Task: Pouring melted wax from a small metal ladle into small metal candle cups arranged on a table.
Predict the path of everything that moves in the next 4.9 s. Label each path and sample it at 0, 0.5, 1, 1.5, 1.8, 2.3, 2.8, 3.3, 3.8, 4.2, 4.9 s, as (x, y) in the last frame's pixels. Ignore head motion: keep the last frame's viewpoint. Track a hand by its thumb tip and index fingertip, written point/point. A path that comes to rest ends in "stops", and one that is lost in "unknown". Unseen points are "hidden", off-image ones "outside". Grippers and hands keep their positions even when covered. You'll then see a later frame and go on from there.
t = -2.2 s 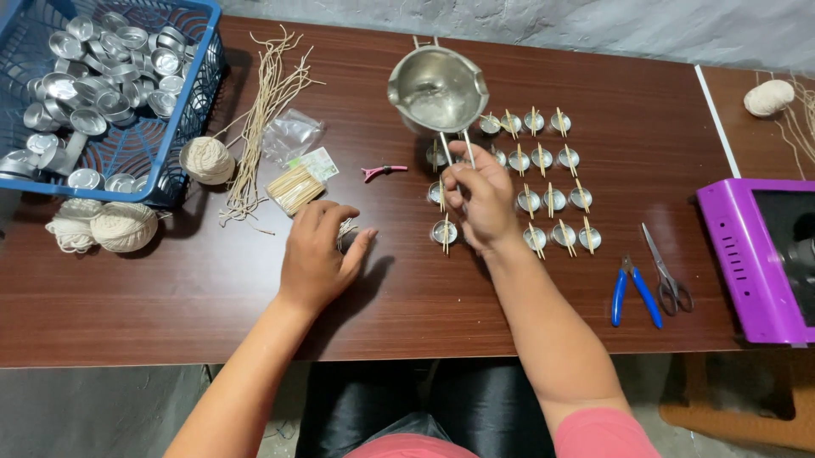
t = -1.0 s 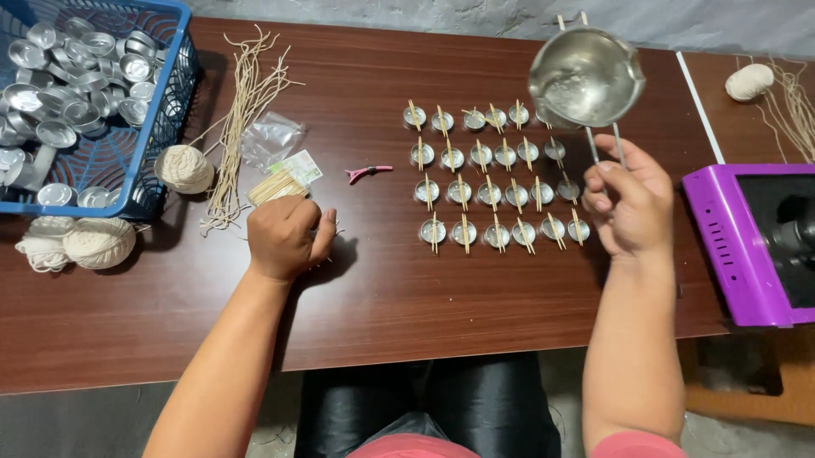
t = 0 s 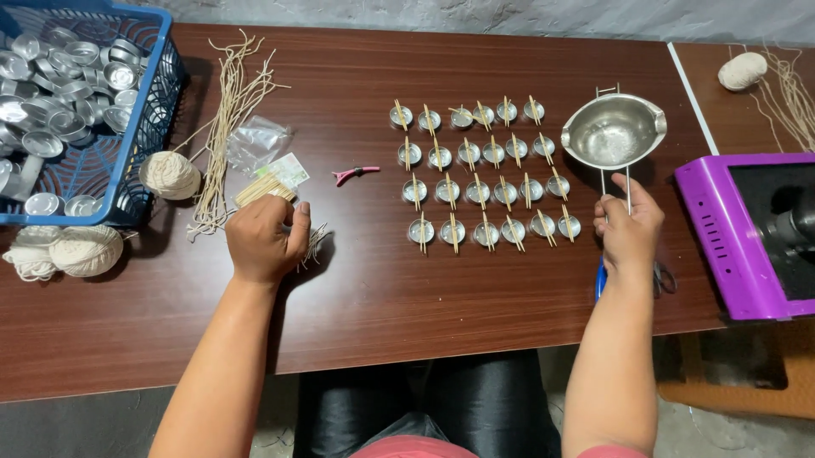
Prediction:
small metal ladle with wire handle: (613, 132) (609, 132) (606, 132) (604, 131) (602, 130) (601, 129) (601, 128) (603, 128) (604, 121) (583, 120) (575, 123)
right hand: (605, 200)/(614, 176) (602, 202)/(611, 176) (599, 202)/(608, 175) (597, 201)/(604, 175) (596, 201)/(603, 175) (596, 200)/(603, 174) (596, 201)/(602, 174) (595, 201)/(603, 174) (596, 192)/(605, 167) (578, 195)/(586, 166) (573, 199)/(578, 170)

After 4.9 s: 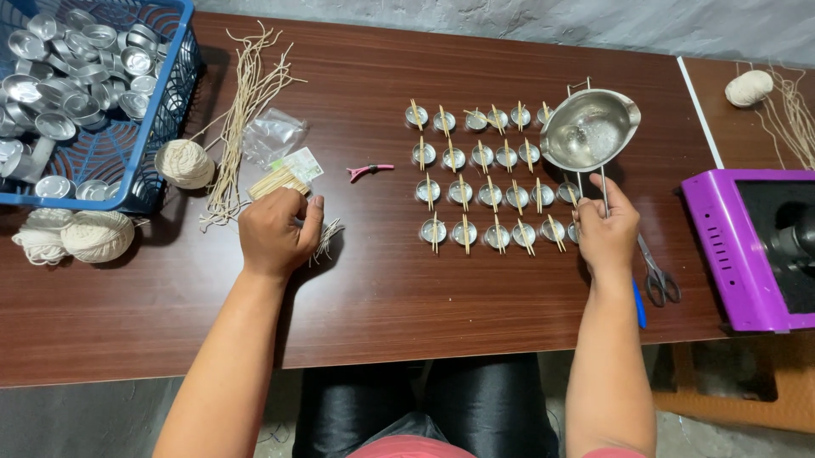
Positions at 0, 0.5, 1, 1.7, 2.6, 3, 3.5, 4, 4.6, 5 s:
small metal ladle with wire handle: (590, 131) (587, 132) (587, 131) (592, 124) (564, 129) (563, 131) (560, 131) (562, 130) (567, 129) (547, 121)
right hand: (584, 206)/(590, 178) (584, 206)/(589, 177) (584, 204)/(590, 176) (590, 199)/(598, 170) (563, 205)/(568, 177) (563, 205)/(568, 178) (563, 206)/(567, 179) (563, 207)/(566, 179) (565, 206)/(571, 176) (551, 199)/(556, 169)

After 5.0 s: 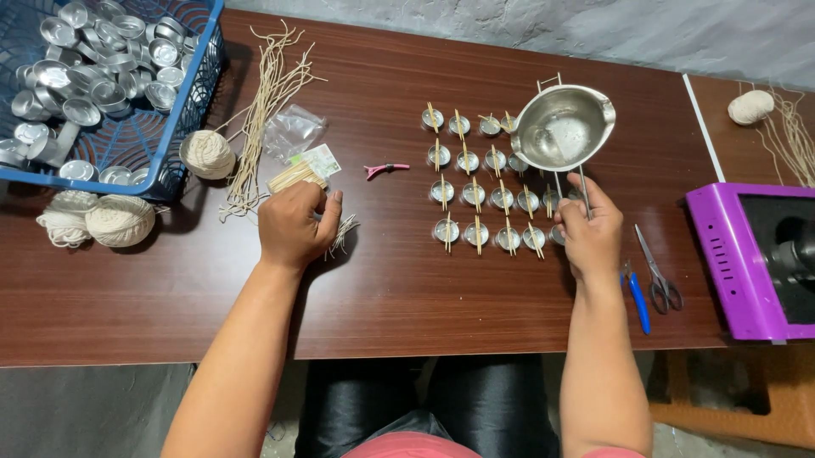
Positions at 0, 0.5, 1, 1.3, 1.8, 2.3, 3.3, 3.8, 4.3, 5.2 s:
small metal ladle with wire handle: (563, 129) (552, 135) (549, 136) (550, 135) (552, 135) (555, 116) (522, 133) stops
right hand: (563, 204)/(570, 176) (556, 207)/(561, 180) (553, 209)/(558, 181) (552, 210)/(557, 181) (555, 209)/(559, 182) (559, 195)/(562, 166) (530, 210)/(531, 182) stops

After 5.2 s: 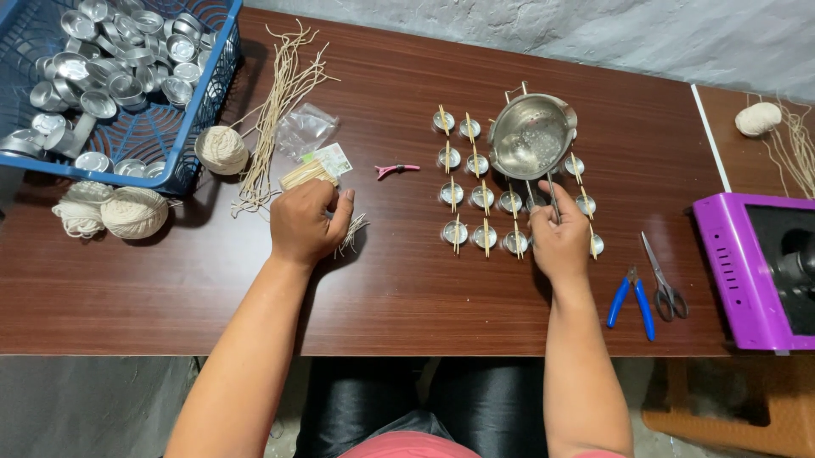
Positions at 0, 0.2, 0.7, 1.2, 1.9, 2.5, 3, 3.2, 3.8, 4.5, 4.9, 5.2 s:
small metal ladle with wire handle: (532, 137) (532, 138) (529, 137) (528, 137) (528, 115) (499, 127) (496, 128) (496, 129) (494, 129) (502, 126) (603, 139) (667, 181)
right hand: (538, 213)/(541, 187) (538, 213)/(539, 186) (536, 214)/(537, 186) (535, 213)/(537, 187) (540, 193)/(541, 165) (511, 202)/(511, 175) (509, 206)/(507, 178) (508, 205)/(507, 177) (507, 205)/(506, 177) (515, 201)/(515, 174) (599, 219)/(608, 193) (652, 251)/(660, 227)

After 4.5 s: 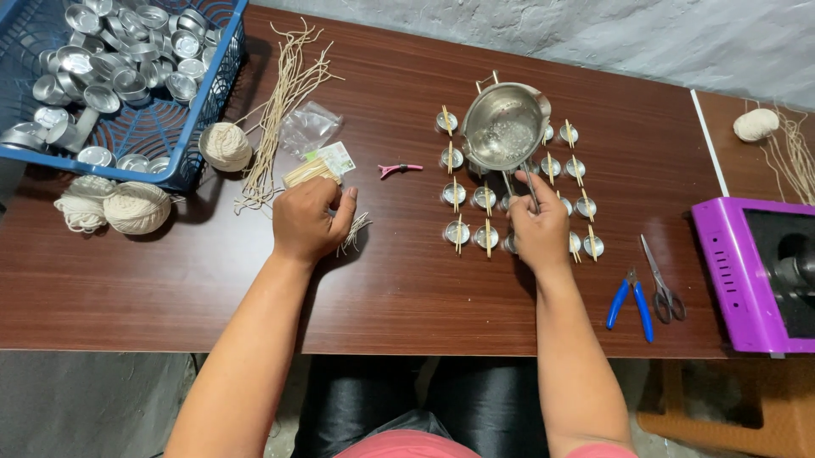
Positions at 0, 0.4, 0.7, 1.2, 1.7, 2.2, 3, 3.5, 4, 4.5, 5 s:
small metal ladle with wire handle: (506, 127) (605, 142) (667, 185) (658, 197) (652, 197) (646, 195) (643, 194) (644, 193) (644, 193) (647, 193) (633, 191)
right hand: (517, 202)/(517, 175) (600, 221)/(609, 195) (651, 254)/(659, 230) (645, 265)/(650, 242) (644, 267)/(647, 243) (638, 266)/(642, 241) (638, 267)/(640, 242) (638, 266)/(640, 240) (637, 266)/(639, 240) (638, 266)/(642, 238) (627, 263)/(630, 238)

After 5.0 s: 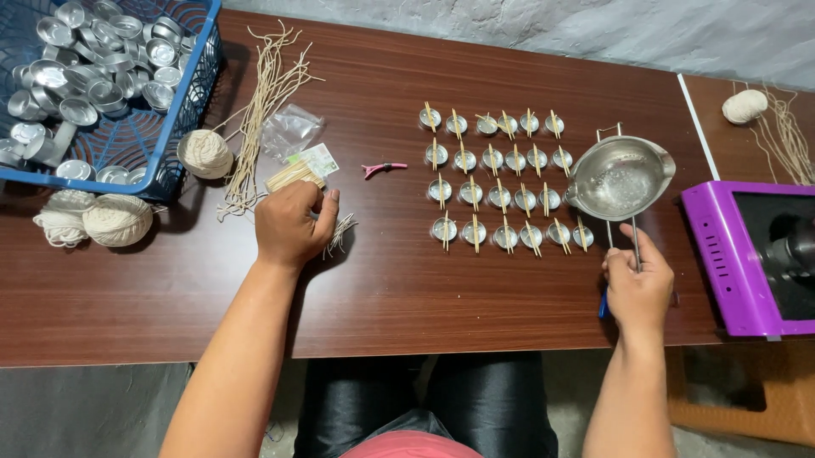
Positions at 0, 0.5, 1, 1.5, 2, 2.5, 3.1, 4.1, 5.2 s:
small metal ladle with wire handle: (620, 179) (601, 179) (599, 179) (598, 180) (607, 179) (592, 174) (569, 179) (568, 178) (608, 174)
right hand: (617, 252)/(620, 227) (601, 254)/(604, 229) (599, 257)/(602, 232) (599, 256)/(601, 231) (602, 252)/(606, 228) (591, 250)/(596, 224) (574, 256)/(575, 231) (575, 253)/(574, 228) (605, 249)/(608, 226)

